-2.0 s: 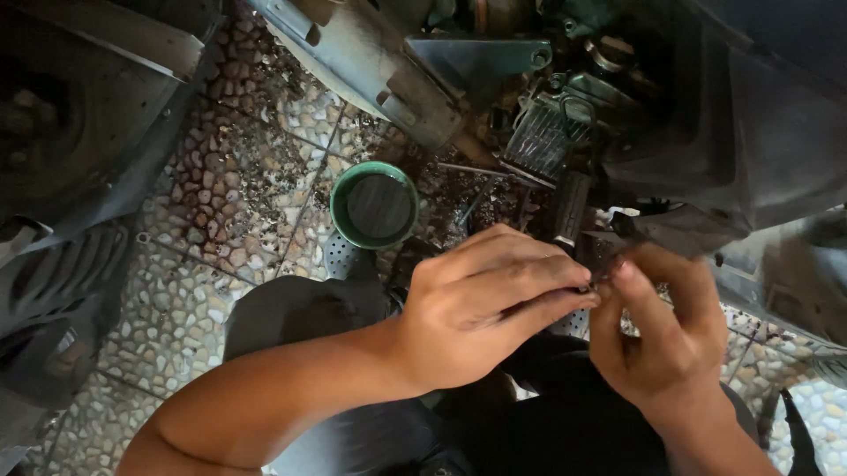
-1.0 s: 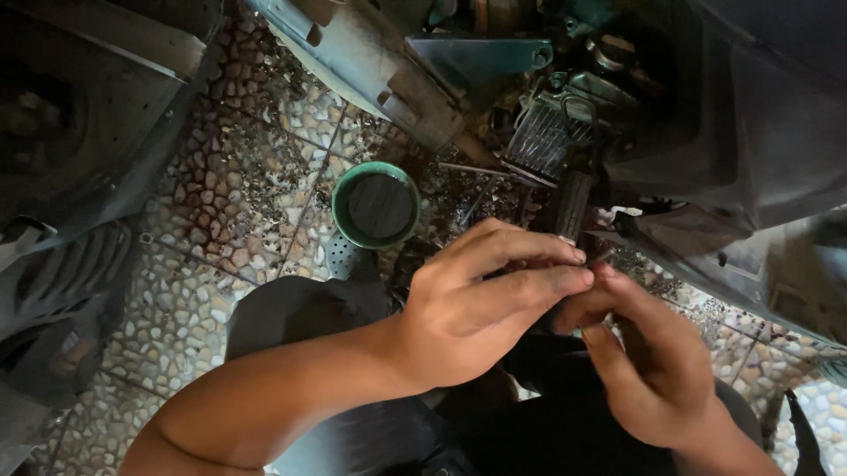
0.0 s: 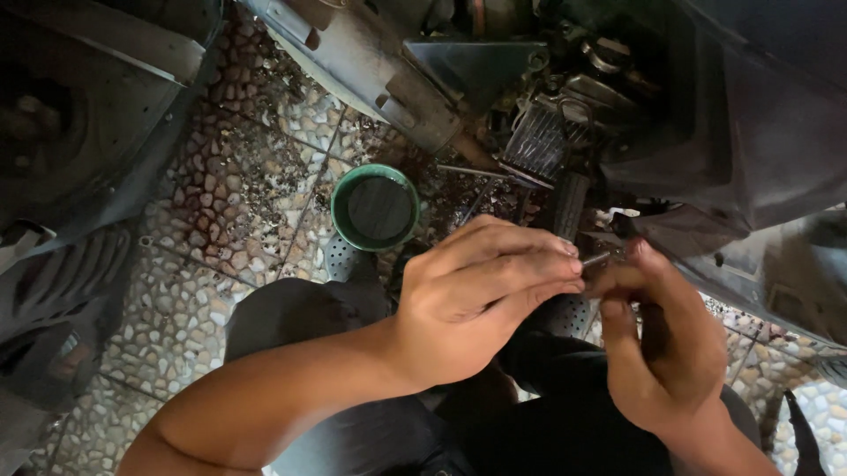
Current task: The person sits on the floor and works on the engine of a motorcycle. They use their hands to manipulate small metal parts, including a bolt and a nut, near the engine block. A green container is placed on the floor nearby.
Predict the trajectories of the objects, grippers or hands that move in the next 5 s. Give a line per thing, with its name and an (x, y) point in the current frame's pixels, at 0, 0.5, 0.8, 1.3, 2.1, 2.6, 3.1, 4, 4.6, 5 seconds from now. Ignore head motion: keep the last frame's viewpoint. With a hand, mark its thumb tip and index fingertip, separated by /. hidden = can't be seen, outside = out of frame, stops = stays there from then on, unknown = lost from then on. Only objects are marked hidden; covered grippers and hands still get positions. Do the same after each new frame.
small metal bolt: (593, 260) (585, 256) (582, 253) (587, 253) (585, 252) (593, 260) (606, 272) (600, 319) (600, 341) (599, 343)
left hand: (569, 290)/(572, 262) (564, 279)/(563, 252) (563, 278)/(564, 256) (560, 285)/(570, 263) (555, 276)/(563, 260) (567, 282)/(547, 265) (575, 289)/(569, 261) (578, 306)/(599, 292) (579, 321)/(599, 313) (578, 326)/(602, 313)
right hand: (617, 302)/(643, 242) (601, 277)/(634, 222) (592, 272)/(603, 229) (615, 347)/(637, 270) (612, 303)/(614, 233) (618, 289)/(621, 262) (625, 294)/(638, 269) (636, 338)/(638, 334) (626, 320)/(628, 329) (585, 372)/(600, 376)

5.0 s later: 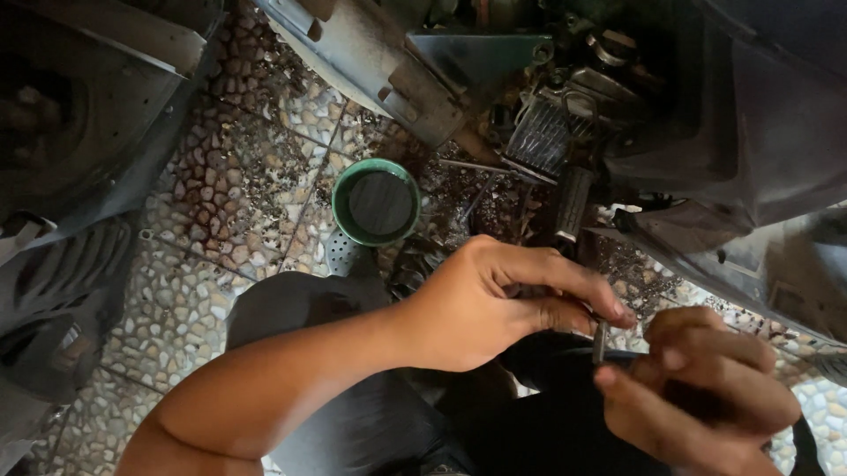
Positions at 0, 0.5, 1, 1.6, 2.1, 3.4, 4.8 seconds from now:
small metal bolt: (600, 342) (598, 336) (598, 333) (594, 324) (591, 309) (618, 311) (618, 305)
left hand: (578, 326)/(603, 313) (581, 321)/(601, 311) (580, 319)/(596, 304) (580, 314)/(598, 295) (575, 301)/(595, 277) (593, 329)/(612, 273) (582, 302)/(603, 258)
right hand: (585, 372)/(600, 375) (614, 353)/(613, 379) (615, 345)/(630, 343) (603, 333)/(613, 337) (582, 356)/(598, 352) (597, 317)/(651, 289) (599, 322)/(651, 281)

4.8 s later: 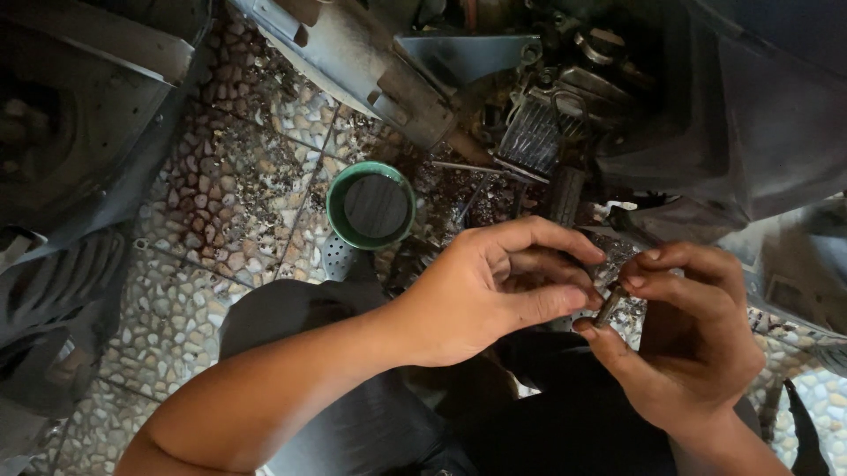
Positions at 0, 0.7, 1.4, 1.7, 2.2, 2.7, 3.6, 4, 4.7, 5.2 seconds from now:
small metal bolt: (610, 304) (610, 296) (618, 277) (619, 282) (603, 289) (619, 278) (619, 294) (612, 290) (597, 288) (589, 287)
left hand: (572, 302)/(594, 257) (557, 269)/(590, 245) (549, 248)/(589, 239) (549, 245)/(585, 241) (559, 269)/(589, 248) (556, 263)/(584, 246) (550, 252)/(578, 244) (556, 255)/(584, 253) (567, 287)/(589, 248) (562, 279)/(588, 246)
right hand: (592, 321)/(642, 279) (590, 315)/(646, 274) (597, 292)/(653, 260) (596, 298)/(658, 271) (584, 299)/(639, 269) (596, 291)/(652, 260) (592, 311)/(653, 271) (590, 311)/(645, 269) (577, 301)/(626, 268) (572, 296)/(619, 273)

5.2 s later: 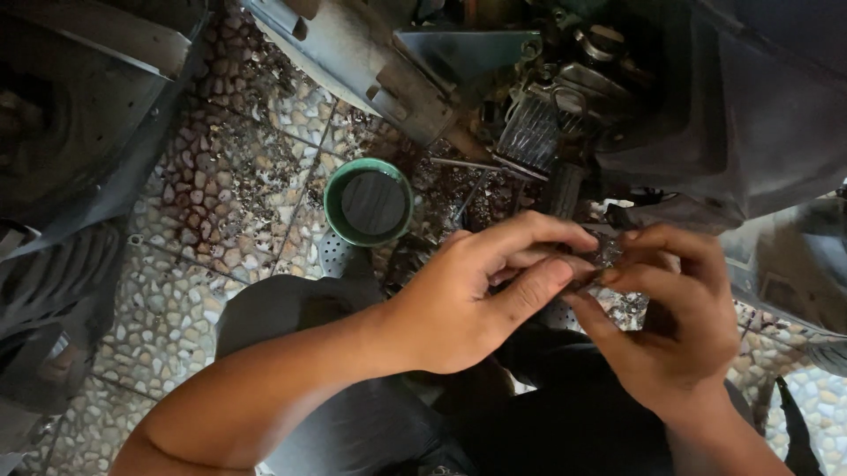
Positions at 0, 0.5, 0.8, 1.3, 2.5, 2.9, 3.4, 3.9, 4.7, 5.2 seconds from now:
small metal bolt: (590, 283) (593, 284) (610, 282) (615, 290) (583, 297) (602, 289) (615, 288) (608, 311) (576, 318) (601, 324)
left hand: (563, 275)/(589, 242) (559, 270)/(589, 242) (559, 264)/(585, 250) (557, 259)/(586, 247) (559, 301)/(570, 263) (533, 271)/(569, 255) (530, 243)/(568, 243) (529, 258)/(563, 252) (504, 279)/(544, 268) (519, 285)/(561, 269)
right hand: (572, 292)/(620, 269) (573, 307)/(619, 266) (590, 306)/(653, 254) (593, 307)/(661, 263) (563, 316)/(610, 290) (580, 307)/(629, 268) (592, 296)/(652, 273) (585, 321)/(643, 297) (554, 322)/(609, 307) (574, 324)/(638, 316)

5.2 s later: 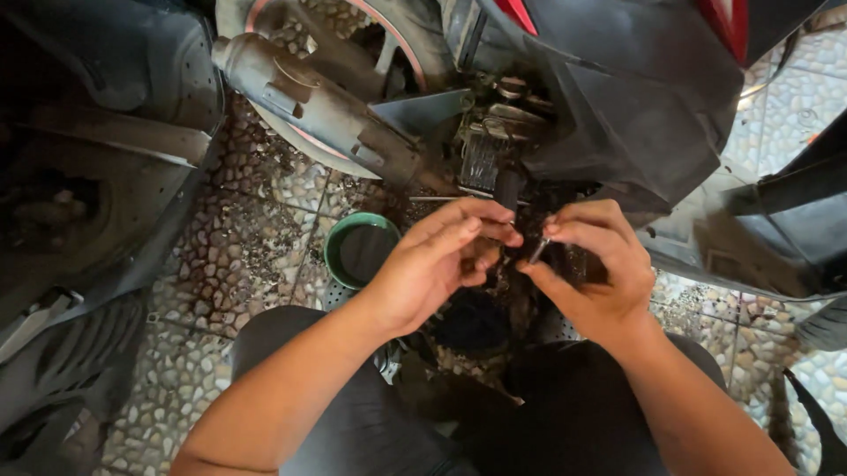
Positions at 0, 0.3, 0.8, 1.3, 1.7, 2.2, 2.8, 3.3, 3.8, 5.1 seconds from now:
small metal bolt: (539, 249) (536, 249) (538, 258) (526, 255) (523, 249) (518, 238) (526, 234) (533, 230) hidden (555, 231)
left hand: (472, 224)/(503, 215) (480, 224)/(517, 218) (485, 222)/(522, 220) (501, 239)/(517, 217) (504, 234)/(511, 203) (507, 241)/(511, 191) (522, 268)/(522, 196) (510, 246)/(514, 196) (518, 269)/(517, 199) (449, 179)/(506, 194)
right hand: (525, 261)/(555, 228) (525, 261)/(549, 226) (526, 267)/(551, 232) (519, 267)/(541, 234) (522, 259)/(534, 229) (522, 251)/(529, 216) (514, 248)/(526, 221) (526, 239)/(548, 209) (512, 250)/(531, 222) (544, 252)/(571, 218)

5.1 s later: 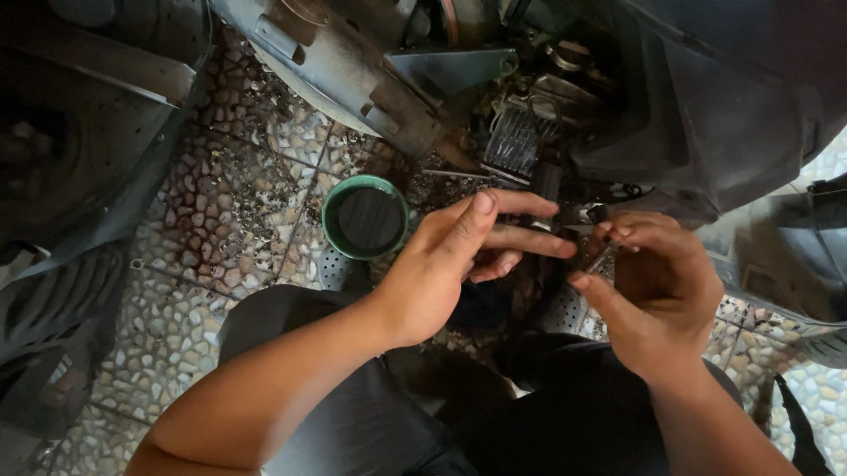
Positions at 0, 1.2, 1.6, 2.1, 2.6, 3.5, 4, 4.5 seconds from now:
small metal bolt: (598, 257) (558, 259) (581, 254) (554, 261) hidden hidden hidden hidden
left hand: (484, 195)/(549, 212) (546, 285)/(553, 241) (532, 255)/(532, 217) (470, 183)/(471, 173) (437, 161)/(442, 151) unknown
right hand: (579, 278)/(621, 245) (544, 285)/(571, 250) (562, 274)/(602, 230) (549, 276)/(568, 244) (470, 272)/(464, 269) (454, 296)/(460, 293) (456, 289)/(463, 282) (462, 279)/(465, 272)

